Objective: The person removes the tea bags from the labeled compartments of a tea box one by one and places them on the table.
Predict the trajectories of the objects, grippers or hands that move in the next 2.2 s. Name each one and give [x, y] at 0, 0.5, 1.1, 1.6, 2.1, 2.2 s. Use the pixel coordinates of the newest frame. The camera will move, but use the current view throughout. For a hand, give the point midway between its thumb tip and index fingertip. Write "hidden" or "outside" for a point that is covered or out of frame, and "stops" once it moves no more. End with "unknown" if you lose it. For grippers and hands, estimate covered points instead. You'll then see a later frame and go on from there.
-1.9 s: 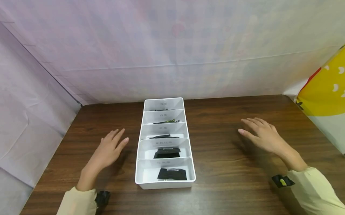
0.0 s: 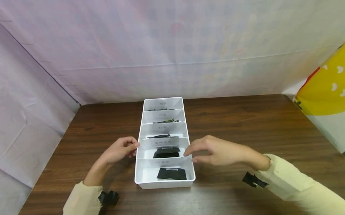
white and black tea bag: [172, 174] [171, 173] [172, 177] [174, 174] [177, 152] [180, 144]
right hand: [193, 157] [192, 184] [191, 181] [189, 170] [197, 143] [200, 135]

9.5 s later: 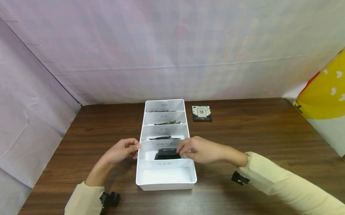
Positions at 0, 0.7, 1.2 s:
red and black tea bag: [169, 152] [167, 149] [168, 141]
right hand: [185, 154] [185, 146] [188, 135]

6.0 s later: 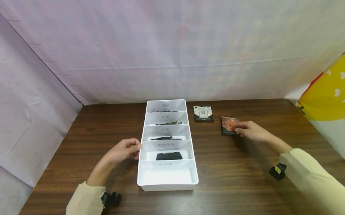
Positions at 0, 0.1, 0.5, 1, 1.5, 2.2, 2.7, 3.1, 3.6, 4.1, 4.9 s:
red and black tea bag: [231, 126] [230, 124] [227, 117] [225, 114] stops
right hand: [237, 127] [237, 125] [234, 118] [233, 113] [233, 113] [233, 110] [225, 106] [209, 115] [192, 138] [186, 159] [187, 161]

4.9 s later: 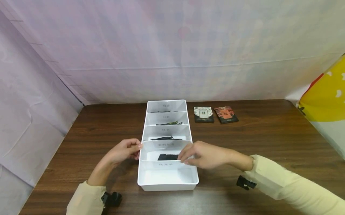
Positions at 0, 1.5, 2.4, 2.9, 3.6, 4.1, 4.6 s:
red and black tea bag: [170, 157] [223, 125] [249, 132] [249, 134] [247, 134] [248, 132] [252, 125]
right hand: [187, 161] [239, 113] [265, 123] [266, 125] [253, 133] [250, 135] [255, 128]

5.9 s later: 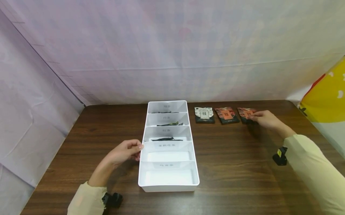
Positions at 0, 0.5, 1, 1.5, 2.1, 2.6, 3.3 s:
right hand: [253, 116] [245, 108] [221, 108] [200, 120] [187, 138] [187, 141] [190, 135]

